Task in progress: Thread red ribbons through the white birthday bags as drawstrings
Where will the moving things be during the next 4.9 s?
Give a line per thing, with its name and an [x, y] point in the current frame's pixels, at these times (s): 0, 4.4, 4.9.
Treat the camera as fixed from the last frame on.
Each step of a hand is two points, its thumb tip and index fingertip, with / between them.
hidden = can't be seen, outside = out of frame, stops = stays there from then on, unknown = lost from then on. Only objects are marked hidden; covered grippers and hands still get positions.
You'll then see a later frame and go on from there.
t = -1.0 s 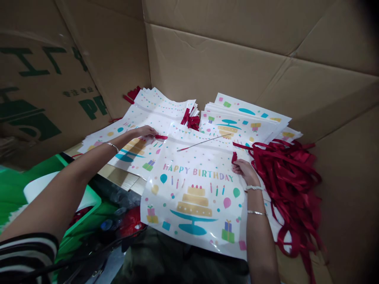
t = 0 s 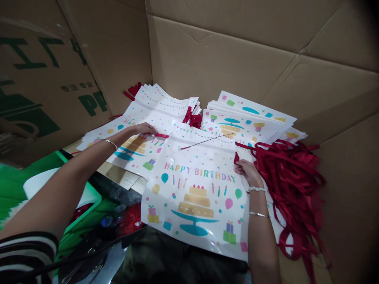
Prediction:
white birthday bag with red drawstring: [198, 189] [194, 181] [198, 183]

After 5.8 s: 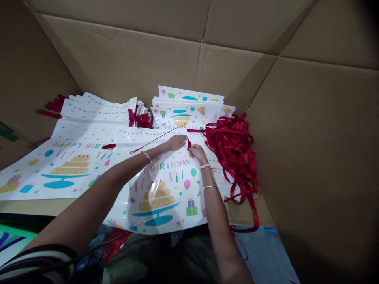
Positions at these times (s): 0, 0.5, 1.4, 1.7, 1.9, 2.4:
white birthday bag with red drawstring: [158, 178] [153, 179] [110, 170] [86, 154] [86, 156] [81, 149]
long thin metal threading needle: [159, 138] [159, 138] [159, 138] [159, 148] [160, 147] [167, 149]
left hand: [185, 143]/[188, 138] [178, 154]/[181, 148] [79, 134]/[81, 139] [70, 129]/[69, 136] [98, 150]/[92, 149] unknown
right hand: [190, 150]/[189, 151] [192, 139]/[191, 145] [175, 149]/[175, 145] [179, 152]/[178, 148] [179, 153]/[178, 149] [180, 151]/[176, 151]

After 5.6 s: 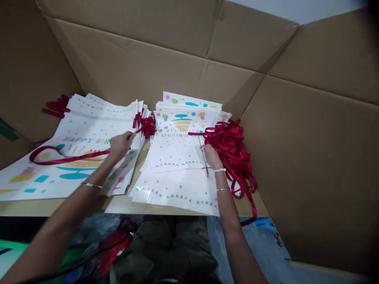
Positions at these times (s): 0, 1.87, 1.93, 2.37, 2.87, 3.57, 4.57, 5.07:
long thin metal threading needle: [203, 151] hidden hidden [166, 179] [167, 179] [169, 180] stops
red ribbon: [62, 159] [79, 156] [80, 156] stops
left hand: [133, 133]/[130, 136] [144, 142]/[143, 147] [144, 141]/[143, 147] [144, 141]/[143, 147] [142, 141]/[140, 147] [143, 142]/[142, 146] [140, 140]/[138, 147] [138, 138]/[140, 143]

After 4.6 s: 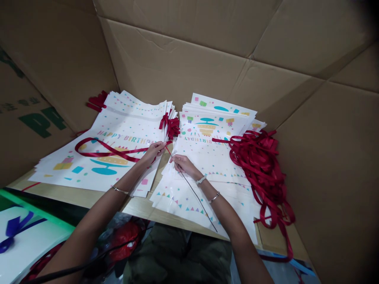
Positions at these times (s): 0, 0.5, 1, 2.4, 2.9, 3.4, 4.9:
long thin metal threading needle: [192, 189] [192, 187] [178, 192] [120, 158] [119, 157] [117, 157] [133, 160]
red ribbon: [113, 152] [114, 152] [118, 152] [124, 152] [123, 153] [124, 153] [133, 146]
left hand: [167, 143]/[163, 149] [165, 141]/[166, 145] [166, 137]/[167, 141] [163, 150]/[166, 151] [163, 150]/[166, 150] [165, 152]/[167, 153] [177, 158]/[172, 163]
right hand: [170, 158]/[169, 160] [168, 156]/[167, 160] [169, 153]/[165, 158] [181, 158]/[182, 156] [182, 159]/[182, 160] stops

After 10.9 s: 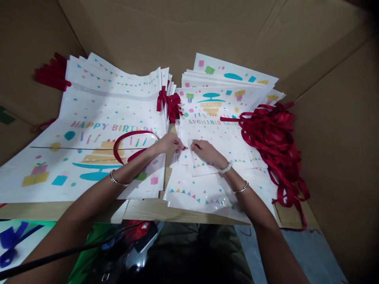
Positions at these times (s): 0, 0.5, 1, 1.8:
long thin metal threading needle: [109, 148] [108, 148] [123, 153] hidden

